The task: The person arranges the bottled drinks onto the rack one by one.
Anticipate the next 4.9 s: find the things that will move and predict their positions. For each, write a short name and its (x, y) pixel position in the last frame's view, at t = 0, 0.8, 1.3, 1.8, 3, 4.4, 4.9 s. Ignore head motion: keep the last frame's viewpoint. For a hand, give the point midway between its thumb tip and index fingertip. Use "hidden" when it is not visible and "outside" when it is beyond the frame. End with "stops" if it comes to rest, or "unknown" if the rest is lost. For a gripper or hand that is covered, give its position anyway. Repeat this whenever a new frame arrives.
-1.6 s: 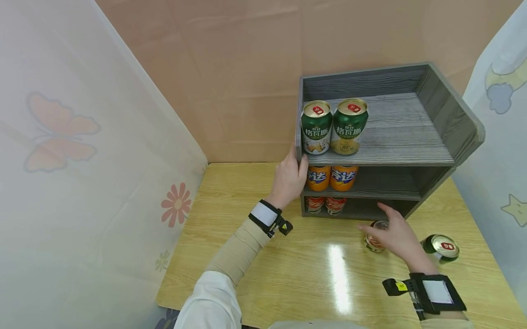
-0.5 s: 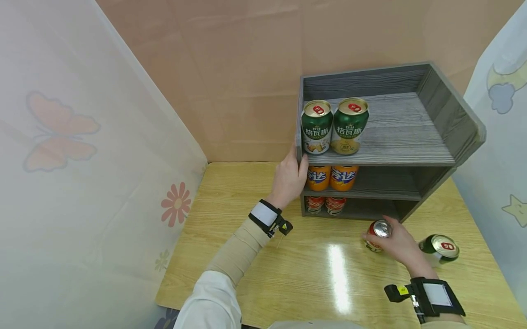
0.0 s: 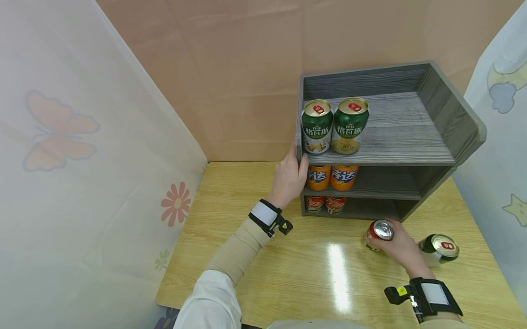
red drink can: (379, 235) (380, 235) (380, 237) (381, 237) (381, 236) (380, 225) (379, 217)
right hand: (386, 231) (385, 234) (387, 235) (389, 237) (390, 240) (392, 225) (391, 218)

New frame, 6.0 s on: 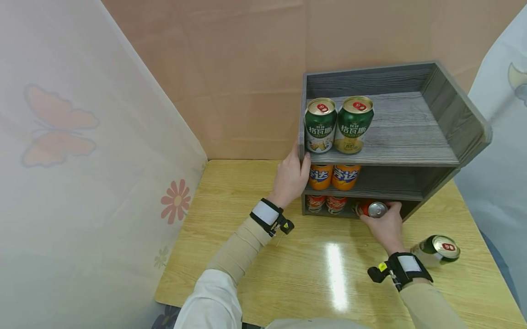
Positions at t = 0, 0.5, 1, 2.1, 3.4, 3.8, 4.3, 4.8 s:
red drink can: (371, 209) (365, 208) (363, 206) (359, 206) stops
right hand: (382, 209) (378, 204) (373, 201) (367, 198) (375, 201) (380, 206) (390, 211) (416, 211)

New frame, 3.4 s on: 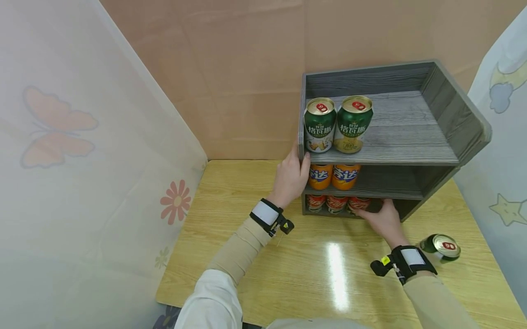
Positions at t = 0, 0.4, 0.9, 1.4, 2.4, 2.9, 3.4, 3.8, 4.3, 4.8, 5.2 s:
green and white kvass can: (439, 249) (439, 249) (439, 249) (439, 249) (439, 249) (434, 250) (434, 249) (436, 249) (436, 248) (442, 239) (447, 231)
right hand: (375, 201) (380, 206) (390, 210) (416, 210) (457, 228) (449, 241) (451, 244) (450, 247) (451, 247) (455, 236) (461, 227)

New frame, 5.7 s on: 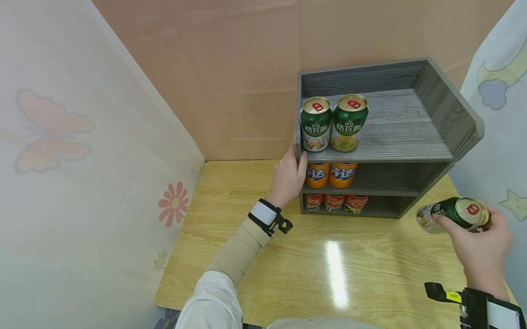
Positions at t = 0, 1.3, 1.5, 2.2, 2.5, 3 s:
green and white kvass can: (450, 215) (461, 173) (457, 160) (408, 133) (403, 132) (396, 127)
right hand: (464, 210) (479, 169) (474, 157) (419, 128) (414, 126) (406, 119)

